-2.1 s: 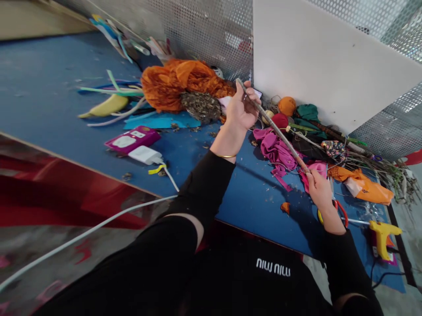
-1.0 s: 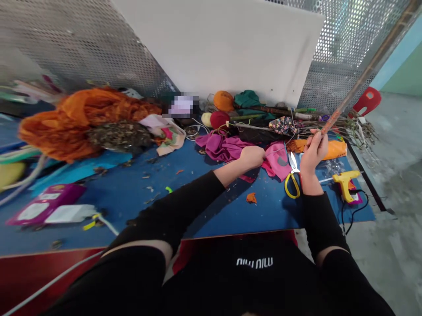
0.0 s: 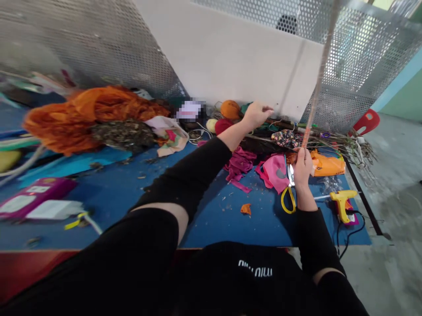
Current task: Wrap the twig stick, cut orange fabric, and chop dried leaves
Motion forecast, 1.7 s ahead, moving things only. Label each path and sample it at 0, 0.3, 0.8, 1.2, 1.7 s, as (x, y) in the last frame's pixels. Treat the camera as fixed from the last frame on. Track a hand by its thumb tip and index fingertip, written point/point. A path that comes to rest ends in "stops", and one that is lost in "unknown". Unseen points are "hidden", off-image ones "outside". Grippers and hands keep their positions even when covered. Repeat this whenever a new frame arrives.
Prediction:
long twig stick: (275, 96) (237, 96) (212, 136) (213, 148) (222, 165)
left hand: (271, 114)/(274, 113) (255, 124)/(257, 128) (227, 147)/(229, 147) (220, 153)/(222, 155) (214, 156)/(213, 159)

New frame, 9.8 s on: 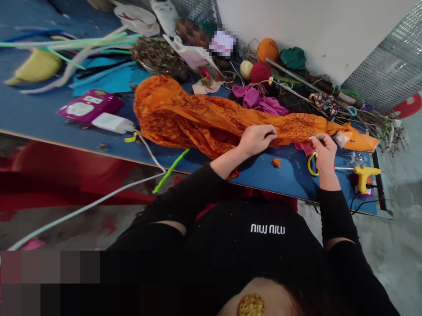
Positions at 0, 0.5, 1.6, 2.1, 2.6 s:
orange patterned fabric: (221, 121) (218, 119) (261, 128) (262, 125) (266, 130)
left hand: (274, 136)/(274, 139) (264, 116)/(261, 119) (318, 85)/(299, 97) (323, 74)/(299, 89) (261, 142)/(265, 128)
right hand: (311, 137)/(314, 140) (328, 124)/(326, 132) (378, 85)/(352, 101) (345, 118)/(320, 126) (355, 90)/(357, 86)

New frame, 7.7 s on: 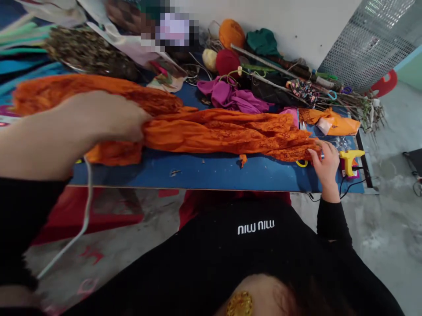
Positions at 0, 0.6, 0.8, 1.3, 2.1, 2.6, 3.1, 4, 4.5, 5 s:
orange patterned fabric: (185, 127) (171, 123) (169, 119) (218, 126) (220, 125) (234, 135) (223, 133) (191, 131) (186, 131) (206, 145)
right hand: (309, 149)/(312, 143) (308, 145)/(302, 145) (307, 157)/(300, 156) (323, 157)/(319, 149) (313, 146)/(315, 135) (321, 42)/(305, 50) (410, 45)/(384, 57) (337, 125)/(338, 116) (260, 123)/(263, 121) (305, 151)/(306, 130)

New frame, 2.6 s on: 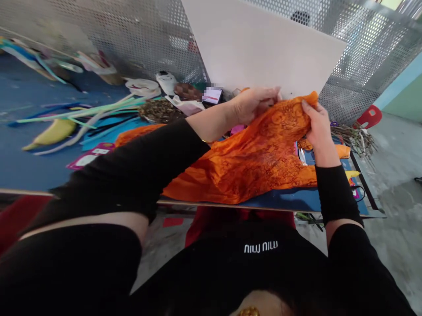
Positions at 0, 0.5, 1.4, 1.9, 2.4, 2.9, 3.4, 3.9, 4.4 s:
orange patterned fabric: (244, 158) (236, 157) (213, 157) (212, 155) (222, 167) (229, 131) (243, 128) (249, 139) (244, 141)
scissors with yellow and red handles: (299, 168) (299, 168) (299, 168) (299, 168) (299, 168) (299, 168) (299, 168) (299, 168) (300, 183)
left hand: (281, 96)/(285, 109) (231, 133)/(229, 133) (213, 110)/(207, 110) (213, 110)/(205, 106) (213, 154)/(211, 142) (205, 111)/(200, 104) (231, 146)/(230, 141) (238, 177)/(237, 169) (252, 187)/(251, 186)
right hand: (301, 97)/(293, 101) (361, 94)/(349, 100) (328, 148)/(328, 141) (264, 149)/(267, 148) (302, 170)/(302, 153) (314, 129)/(314, 126) (315, 147)/(316, 134) (328, 177)/(324, 173) (304, 178)/(311, 168)

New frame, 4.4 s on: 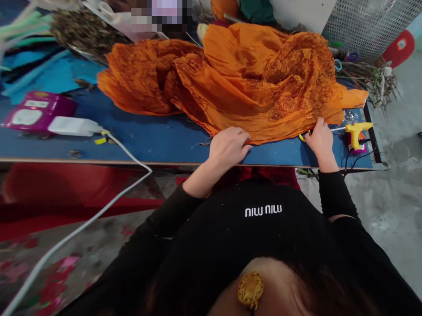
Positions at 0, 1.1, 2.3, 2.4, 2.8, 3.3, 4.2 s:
orange patterned fabric: (231, 83) (228, 86) (230, 91) stops
scissors with yellow and red handles: (306, 136) (315, 184) (294, 185) (289, 185) (269, 173) (271, 176) (272, 183)
left hand: (250, 144)/(249, 143) (253, 147)/(253, 151) (254, 149)/(253, 152) (254, 148)/(254, 150) (255, 149)/(257, 151) (255, 150)/(256, 152) (248, 145)/(249, 147)
right hand: (307, 134)/(316, 122) (315, 200)/(306, 183) (300, 186)/(283, 181) (292, 187)/(278, 184) (271, 167)/(261, 173) (267, 171)/(263, 176) (271, 175)/(262, 181)

